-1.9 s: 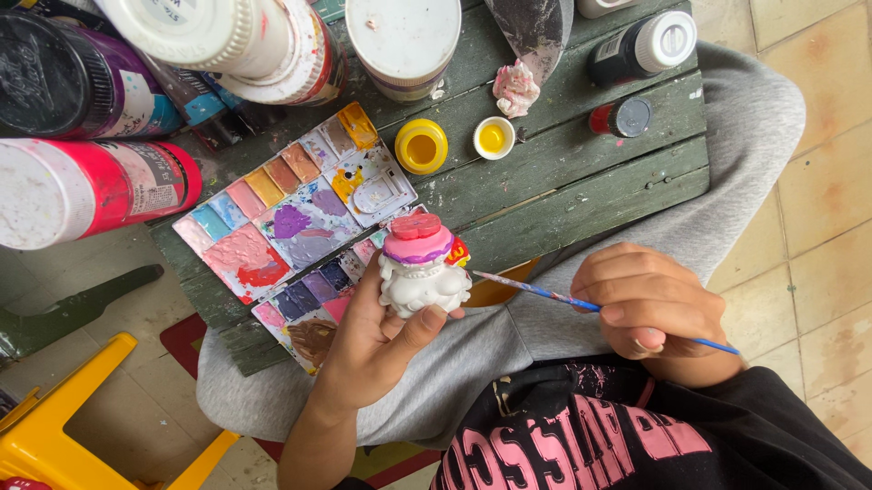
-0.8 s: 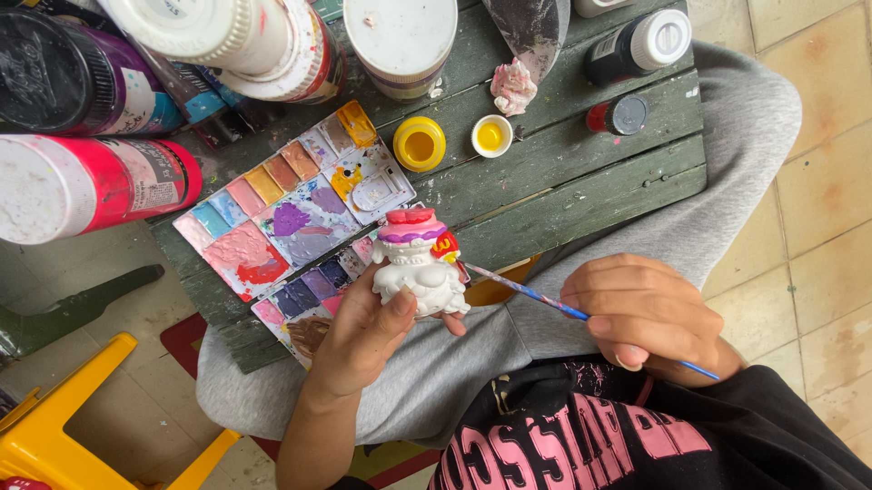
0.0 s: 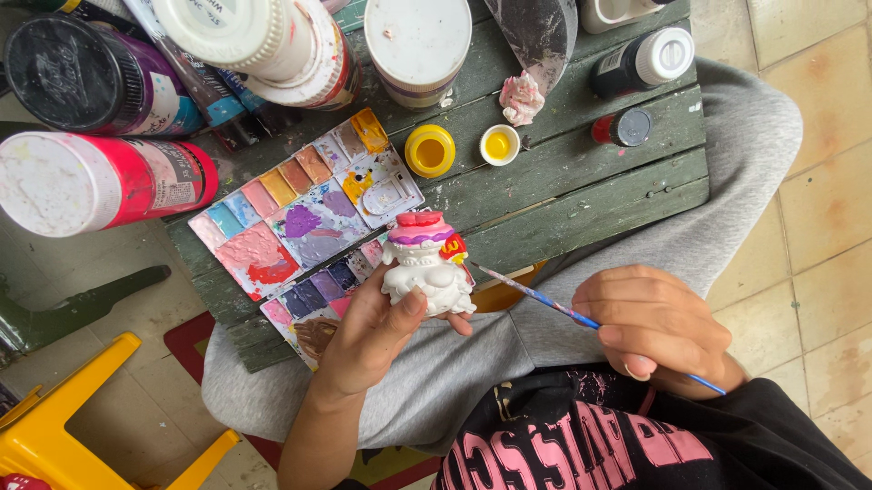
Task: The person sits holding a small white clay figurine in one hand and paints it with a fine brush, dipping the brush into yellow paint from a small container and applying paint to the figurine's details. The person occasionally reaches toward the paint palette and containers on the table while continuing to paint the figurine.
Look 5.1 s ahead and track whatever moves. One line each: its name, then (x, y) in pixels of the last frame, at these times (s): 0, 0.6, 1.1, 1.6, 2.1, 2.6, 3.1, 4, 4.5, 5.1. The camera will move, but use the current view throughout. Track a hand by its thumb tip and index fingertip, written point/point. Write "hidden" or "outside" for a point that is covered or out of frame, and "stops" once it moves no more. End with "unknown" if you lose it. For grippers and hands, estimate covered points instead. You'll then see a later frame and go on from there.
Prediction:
fine blue paintbrush: (595, 325) (597, 327) (586, 204) (579, 200) (577, 198) (632, 218) (588, 255) (591, 258) stops
left hand: (417, 299)/(446, 267) (425, 302)/(442, 260) (434, 302)/(428, 249) (436, 306)/(426, 253) (438, 305)/(427, 252) (439, 303)/(427, 248) (448, 302)/(431, 245) stops
right hand: (620, 363)/(613, 324) (618, 365)/(606, 324) (620, 221)/(607, 211) (602, 207)/(591, 200) (599, 202)/(589, 197) (693, 227)/(655, 214) (652, 269)/(614, 248) (651, 275)/(616, 252) (652, 284)/(618, 259) (657, 276)/(620, 254)

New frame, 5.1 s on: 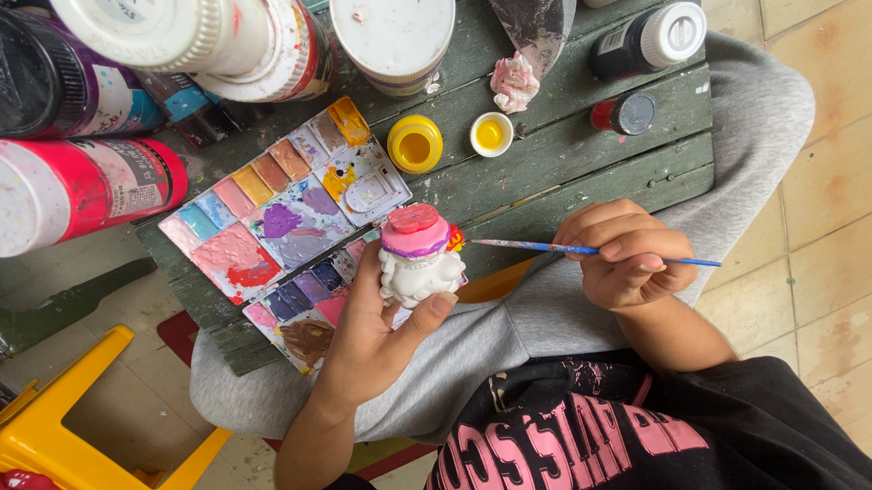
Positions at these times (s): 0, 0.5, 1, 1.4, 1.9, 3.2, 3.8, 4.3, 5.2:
fine blue paintbrush: (593, 252) (593, 264) (587, 260) (598, 268) (599, 257) (599, 263) (574, 189) (570, 187) (601, 321)
left hand: (442, 301)/(424, 240) (444, 302)/(426, 242) (445, 303)/(424, 243) (446, 304)/(426, 244) (446, 304)/(426, 244) (436, 303)/(426, 245) (431, 304)/(423, 251) (438, 308)/(423, 244) (395, 287)/(448, 266)
right hand: (657, 269)/(619, 245) (656, 285)/(621, 258) (645, 280)/(613, 252) (660, 289)/(624, 261) (663, 281)/(628, 254) (663, 286)/(632, 257) (593, 200)/(585, 188) (585, 194)/(580, 183) (669, 378)/(622, 322)

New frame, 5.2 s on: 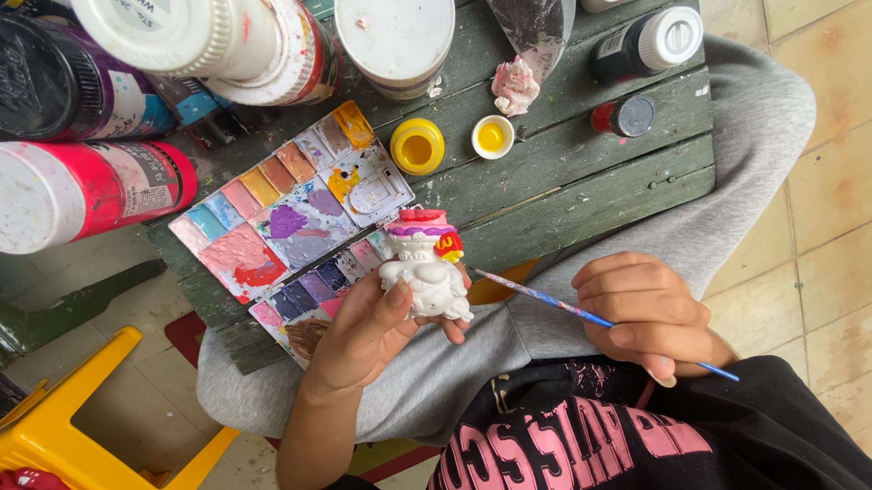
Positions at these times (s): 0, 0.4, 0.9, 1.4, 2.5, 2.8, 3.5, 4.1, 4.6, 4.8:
fine blue paintbrush: (602, 323) (589, 316) (591, 319) (582, 325) (585, 323) (586, 323) (586, 318) (595, 324) (597, 312) (592, 313)
left hand: (398, 287)/(450, 267) (398, 288)/(450, 267) (400, 285)/(449, 265) (400, 285)/(444, 260) (402, 287)/(448, 262) (402, 288)/(448, 263) (408, 289)/(448, 263) (443, 304)/(432, 248) stops
right hand: (670, 379)/(624, 324) (639, 376)/(600, 319) (650, 387)/(609, 324) (625, 384)/(599, 327) (627, 380)/(597, 326) (629, 382)/(598, 326) (630, 377)/(599, 322) (639, 377)/(606, 324) (644, 366)/(612, 316) (641, 374)/(607, 319)

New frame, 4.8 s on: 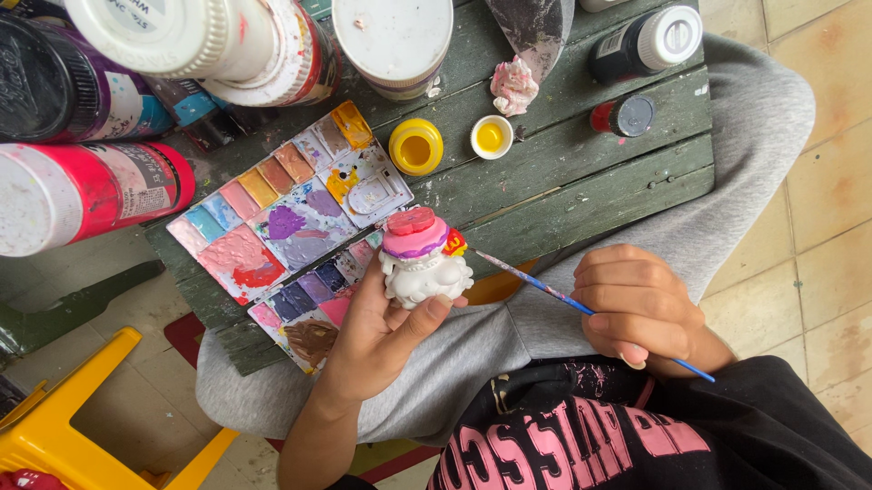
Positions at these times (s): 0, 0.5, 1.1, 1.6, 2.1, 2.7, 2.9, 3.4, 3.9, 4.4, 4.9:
white figurine with pink hat: (424, 257) (426, 256) (415, 276) (419, 271) (415, 273) (420, 269) (418, 245) (427, 266) stops
fine blue paintbrush: (591, 313) (585, 316) (583, 187) (580, 183) (629, 231) (664, 324) (692, 286) (613, 355) (596, 363) (569, 359) (566, 362)
left hand: (440, 304)/(433, 247) (435, 302)/(436, 253) (457, 321)/(432, 258) (453, 306)/(383, 253) (392, 270)/(381, 234) (427, 287)/(380, 247) (448, 284)/(370, 253) (467, 329)/(390, 303) (468, 328)/(393, 302) (461, 309)/(386, 281) (459, 312)/(382, 280)
right hand: (640, 374)/(607, 319) (625, 370)/(599, 322) (606, 203)/(595, 186) (598, 192)/(591, 181) (683, 276)/(652, 238) (763, 381)/(692, 322) (845, 369)/(734, 291) (666, 436)/(622, 350) (632, 433)/(600, 360) (586, 428)/(572, 359) (576, 430)/(567, 362)

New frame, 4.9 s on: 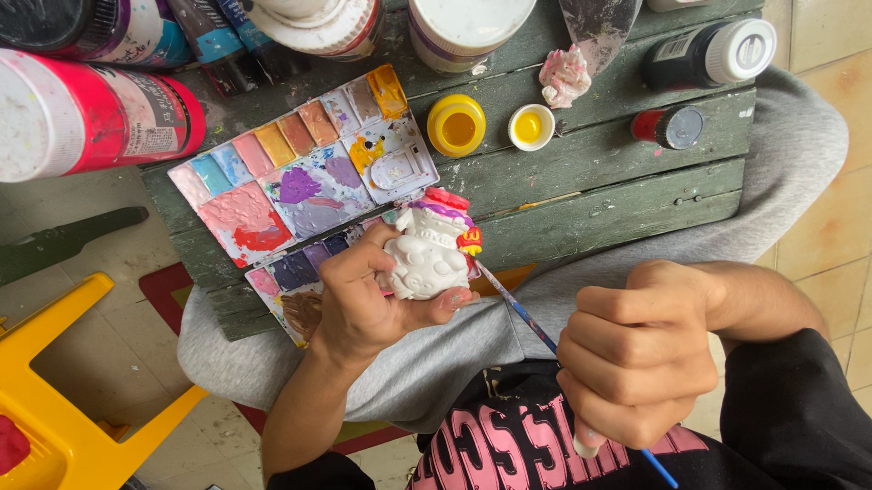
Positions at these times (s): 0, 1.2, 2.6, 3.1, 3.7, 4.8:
fine blue paintbrush: (574, 369) (568, 376) (666, 208) (614, 149) (601, 343) (587, 349)
left hand: (461, 304)/(387, 260) (450, 298)/(376, 245) (448, 263)/(404, 221) (446, 262)/(407, 223) (452, 258)/(414, 220) (451, 257)/(413, 220)
right hand: (576, 438)/(574, 369) (586, 447)/(578, 384) (645, 203)/(646, 187) (610, 123)/(620, 135) (633, 404)/(600, 335) (606, 404)/(583, 341)

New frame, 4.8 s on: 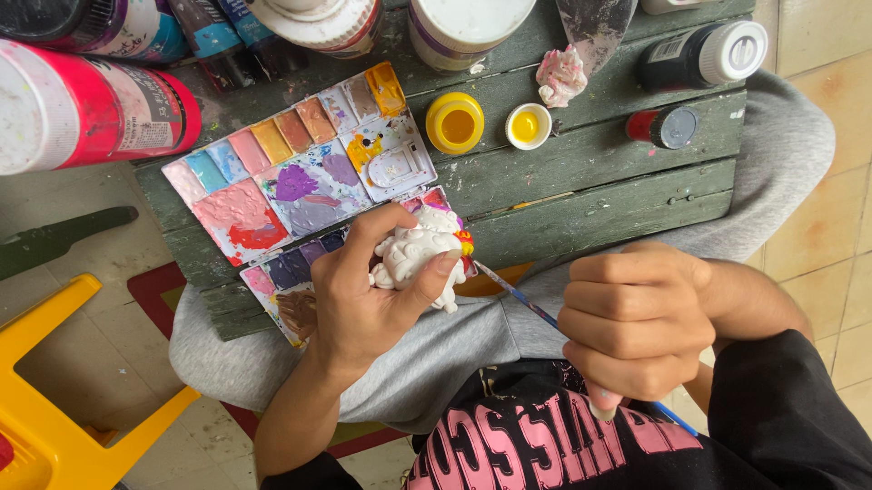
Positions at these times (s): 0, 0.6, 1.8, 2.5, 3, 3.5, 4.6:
fine blue paintbrush: (583, 346) (591, 346) (599, 345) (613, 341) (594, 353) (578, 359) (591, 353)
left hand: (447, 256)/(410, 218) (445, 251)/(417, 221) (444, 266)/(417, 230) (449, 275)/(418, 233) stops
right hand: (602, 400)/(580, 339) (616, 402)/(587, 336) (640, 409)/(600, 337) (638, 400)/(603, 328) (592, 416)/(579, 344) (580, 411)/(571, 351) (597, 400)/(583, 338)

